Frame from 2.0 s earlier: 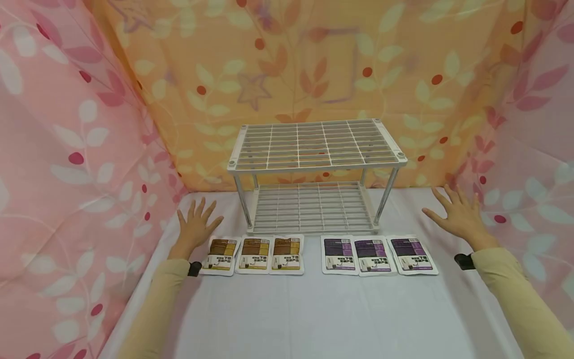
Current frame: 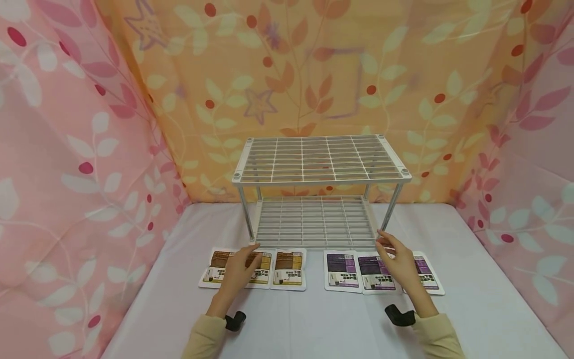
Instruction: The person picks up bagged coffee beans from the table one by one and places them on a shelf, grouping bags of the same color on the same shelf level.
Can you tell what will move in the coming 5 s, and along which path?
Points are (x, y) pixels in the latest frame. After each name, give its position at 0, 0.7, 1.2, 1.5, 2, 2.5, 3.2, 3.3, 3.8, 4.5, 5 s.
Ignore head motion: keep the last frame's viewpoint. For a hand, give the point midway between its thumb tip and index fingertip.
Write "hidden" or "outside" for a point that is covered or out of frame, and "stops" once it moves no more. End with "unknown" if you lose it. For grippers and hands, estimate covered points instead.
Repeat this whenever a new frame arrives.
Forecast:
yellow-brown coffee bag: (289, 269) (289, 269) (289, 269) (289, 269) (289, 269) (290, 268) (296, 266) (298, 265) (306, 261) (316, 254) (326, 248)
left hand: (259, 251) (269, 261) (274, 264) (277, 265) (281, 269) (284, 272) (287, 274) (289, 274) (295, 273) (304, 263) (314, 258)
right hand: (378, 238) (337, 250) (313, 261) (303, 267) (301, 271) (301, 273) (306, 273) (307, 273) (315, 270) (326, 265) (337, 261)

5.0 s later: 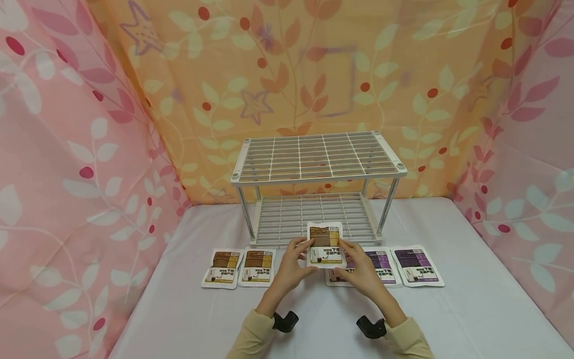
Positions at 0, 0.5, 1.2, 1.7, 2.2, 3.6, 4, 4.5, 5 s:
yellow-brown coffee bag: (326, 244) (334, 239) (343, 229) (351, 222) (361, 213) (377, 198) (375, 188) (373, 179) (371, 172)
left hand: (314, 255) (323, 250) (331, 240) (338, 235) (350, 228) (369, 218) (367, 207) (364, 195) (363, 186)
right hand: (337, 257) (345, 252) (354, 244) (362, 238) (374, 231) (394, 218) (393, 206) (392, 193) (392, 182)

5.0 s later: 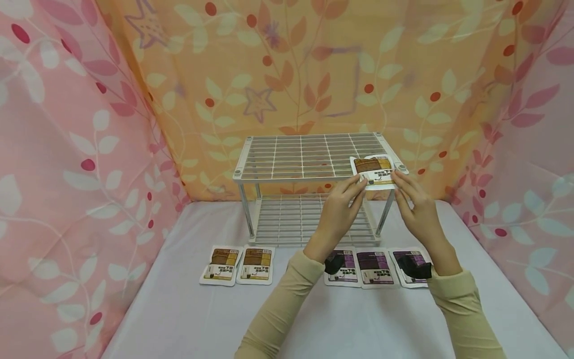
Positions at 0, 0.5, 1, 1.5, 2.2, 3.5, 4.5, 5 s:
yellow-brown coffee bag: (374, 173) (371, 165) (372, 159) stops
left hand: (366, 186) (366, 178) (368, 170) (368, 166) (366, 168) (355, 190) (337, 207) (326, 217)
right hand: (394, 183) (391, 174) (393, 168) (393, 165) (392, 168) (383, 187) (362, 202) (344, 213)

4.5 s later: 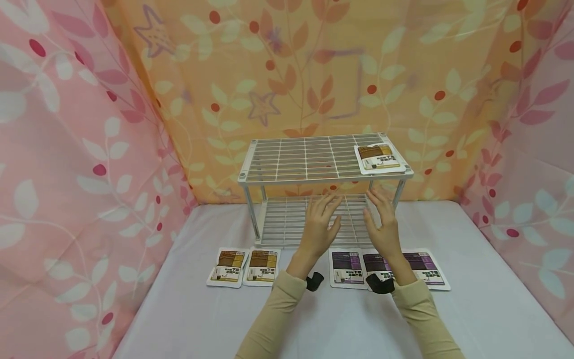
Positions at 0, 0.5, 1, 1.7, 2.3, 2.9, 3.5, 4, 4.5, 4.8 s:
yellow-brown coffee bag: (263, 266) (263, 266) (263, 266) (263, 266) (263, 266) (263, 266) (263, 266) (265, 264) (274, 263) (278, 263)
left hand: (341, 208) (330, 218) (318, 229) (301, 239) (284, 252) (269, 257) (265, 261) (268, 264) (269, 270) (274, 272)
right hand: (366, 203) (348, 214) (331, 226) (313, 239) (297, 255) (285, 265) (278, 268) (276, 269) (282, 271) (287, 271)

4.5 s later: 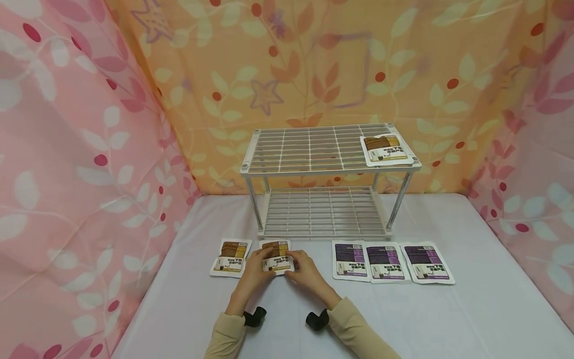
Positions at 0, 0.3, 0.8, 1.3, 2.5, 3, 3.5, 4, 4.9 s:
yellow-brown coffee bag: (276, 256) (281, 256) (287, 256) (295, 249) (312, 231) (315, 223) (320, 214) (324, 207) (328, 192)
left hand: (272, 262) (277, 265) (281, 265) (288, 258) (302, 244) (308, 236) (312, 228) (315, 223) (322, 212)
right hand: (285, 264) (290, 264) (296, 267) (305, 261) (321, 246) (327, 238) (333, 231) (337, 225) (343, 213)

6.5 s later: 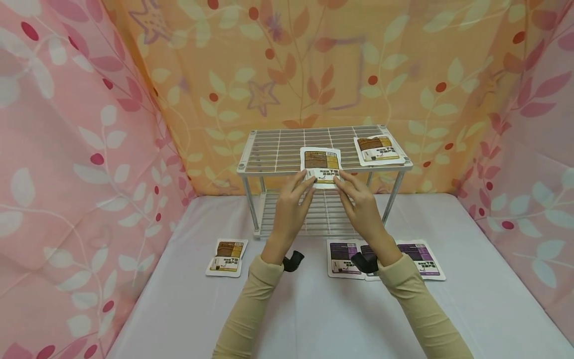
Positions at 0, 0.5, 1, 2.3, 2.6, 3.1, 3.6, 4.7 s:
yellow-brown coffee bag: (321, 168) (321, 162) (320, 159) (320, 153) stops
left hand: (314, 184) (313, 175) (312, 169) (316, 163) (314, 164) (315, 167) (313, 175) (302, 192)
right hand: (336, 185) (333, 176) (332, 170) (331, 162) (330, 161) (325, 168) (322, 176) (308, 196)

